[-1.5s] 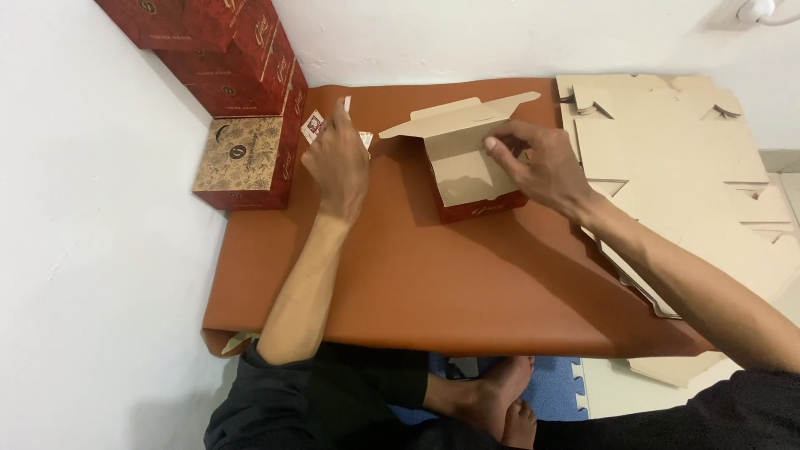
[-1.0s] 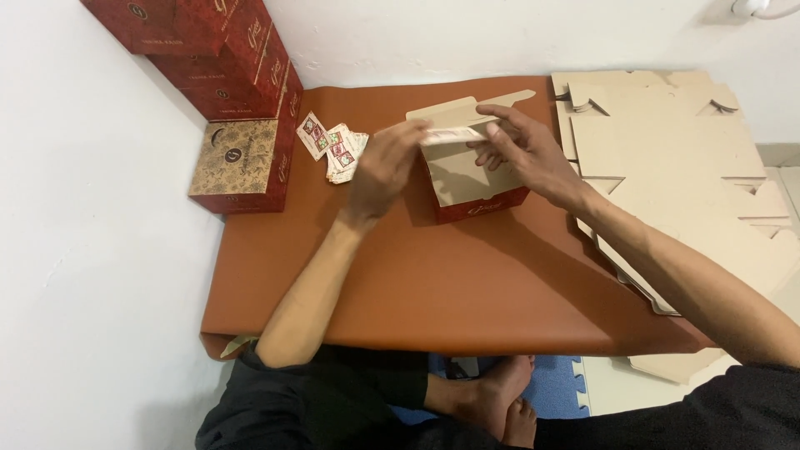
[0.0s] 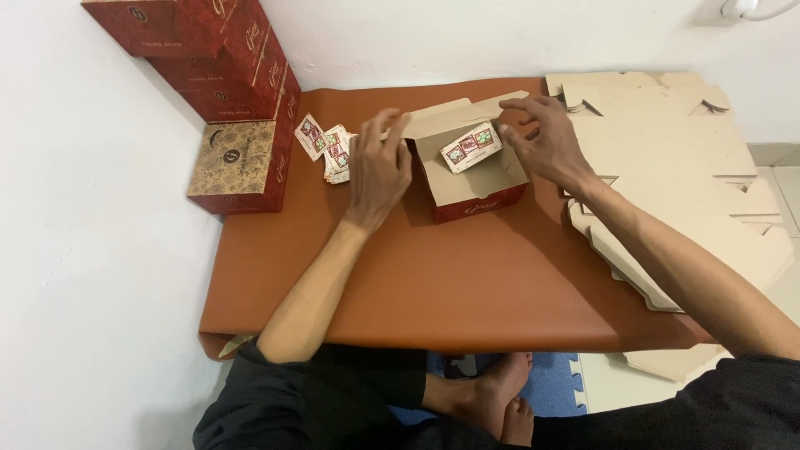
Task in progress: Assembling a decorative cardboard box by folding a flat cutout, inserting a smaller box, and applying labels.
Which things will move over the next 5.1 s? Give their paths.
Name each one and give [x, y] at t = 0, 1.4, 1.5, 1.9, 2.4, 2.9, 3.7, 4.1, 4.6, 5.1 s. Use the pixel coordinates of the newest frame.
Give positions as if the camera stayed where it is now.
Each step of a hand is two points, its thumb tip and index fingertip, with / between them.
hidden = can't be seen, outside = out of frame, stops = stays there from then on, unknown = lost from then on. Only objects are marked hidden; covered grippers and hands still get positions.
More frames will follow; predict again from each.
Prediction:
red gift box with patterned tan lid: [470, 162] [459, 150] [459, 152] [466, 161] stops
left hand: [397, 142]/[410, 118] [408, 133]/[402, 119] [410, 134]/[406, 114] [419, 153]/[421, 109] [420, 156]/[429, 125] [422, 153]/[431, 123] [421, 157]/[431, 125] [423, 165]/[432, 131] [428, 182]/[433, 133] [445, 179]/[466, 162]
right hand: [504, 129]/[499, 102] [524, 119]/[533, 102] [518, 124]/[525, 105] [507, 146]/[498, 107] [504, 151]/[497, 113] [513, 141]/[507, 107] [509, 151]/[498, 111] [505, 173]/[493, 108] [493, 194]/[474, 143] [485, 179]/[468, 158]

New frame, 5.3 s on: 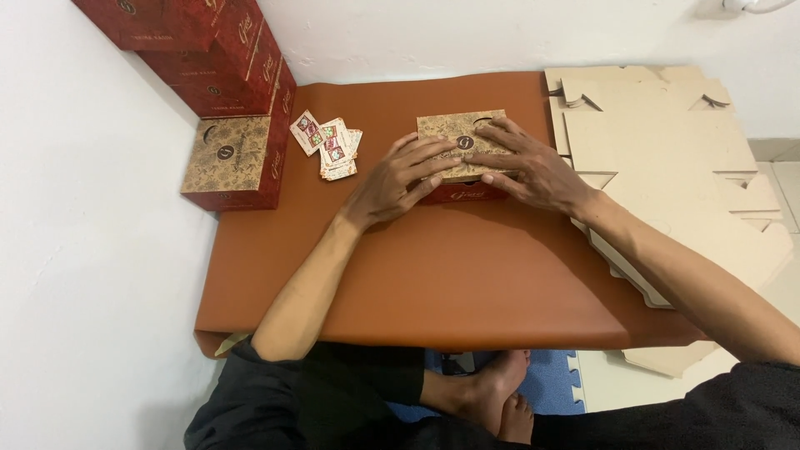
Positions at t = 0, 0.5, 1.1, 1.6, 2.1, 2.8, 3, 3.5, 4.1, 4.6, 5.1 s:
red gift box with patterned tan lid: [464, 153] [464, 155] [462, 154] [461, 158] [441, 164] [432, 154] [441, 155] [357, 152] [203, 173] [196, 165] [206, 161]
left hand: [439, 180]/[461, 162] [441, 182]/[462, 162] [446, 202]/[464, 177] [451, 203]/[431, 112] [447, 201]/[424, 112] [448, 199]/[402, 107] [450, 198]/[400, 111] [387, 183]/[309, 108] [268, 183]/[156, 177] [268, 171]/[159, 163] [306, 172]/[206, 143]
right hand: [480, 176]/[464, 157] [473, 193]/[461, 153] [468, 195]/[455, 161] [463, 193]/[454, 160] [462, 193]/[454, 161] [438, 239]/[425, 182] [446, 215]/[434, 163] [462, 207]/[512, 137] [440, 243]/[460, 195] [441, 247]/[457, 200] [437, 250]/[454, 204]

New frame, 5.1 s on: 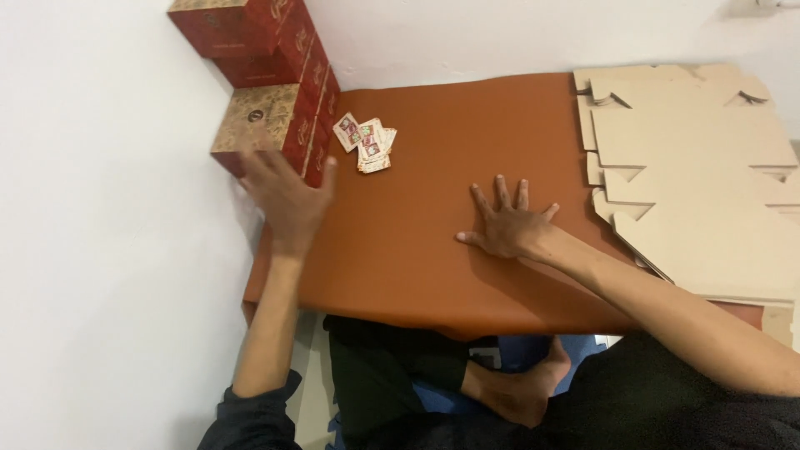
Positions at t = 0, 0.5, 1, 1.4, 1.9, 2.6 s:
red gift box with gold lettering: [228, 21] [228, 21] [227, 15] [229, 2] stops
left hand: [341, 152]/[259, 124] [350, 149]/[342, 145] [280, 50]/[272, 57] [375, 85]/[369, 91] [457, 159]/[441, 166] [457, 163]/[444, 171]
right hand: [459, 229]/[476, 188] [459, 228]/[473, 186] [458, 232]/[471, 188] [461, 235]/[476, 188] [577, 154]/[597, 148] [618, 127]/[630, 135]

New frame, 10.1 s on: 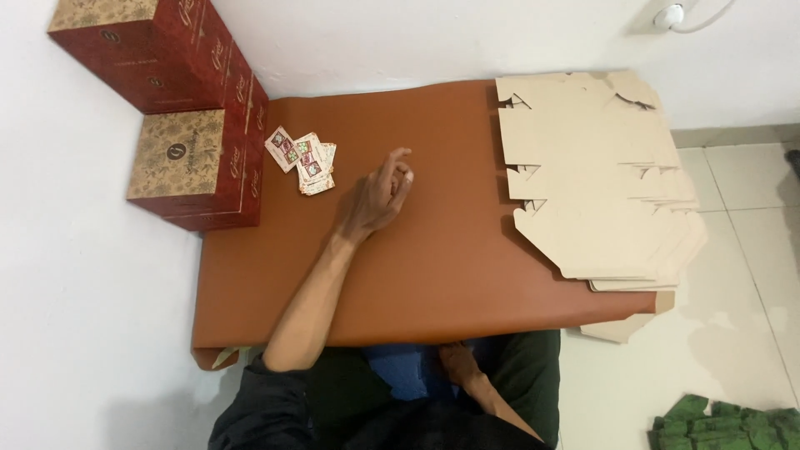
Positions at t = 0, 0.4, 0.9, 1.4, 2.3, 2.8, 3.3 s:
flat cardboard box cutout: [592, 177] [592, 177] [601, 180] [598, 155] [435, 164] stops
left hand: [407, 175]/[406, 153] [408, 184]/[405, 175] [415, 186]/[408, 186] [410, 178]/[409, 173] [383, 173]/[366, 127] [403, 183]/[399, 146] [429, 223]/[425, 168]
right hand: [442, 360]/[433, 340] [458, 372]/[451, 370] [542, 252]/[559, 224] [563, 216]/[566, 197] [470, 151]/[468, 134] [478, 160]/[491, 163] [484, 160]/[496, 166]

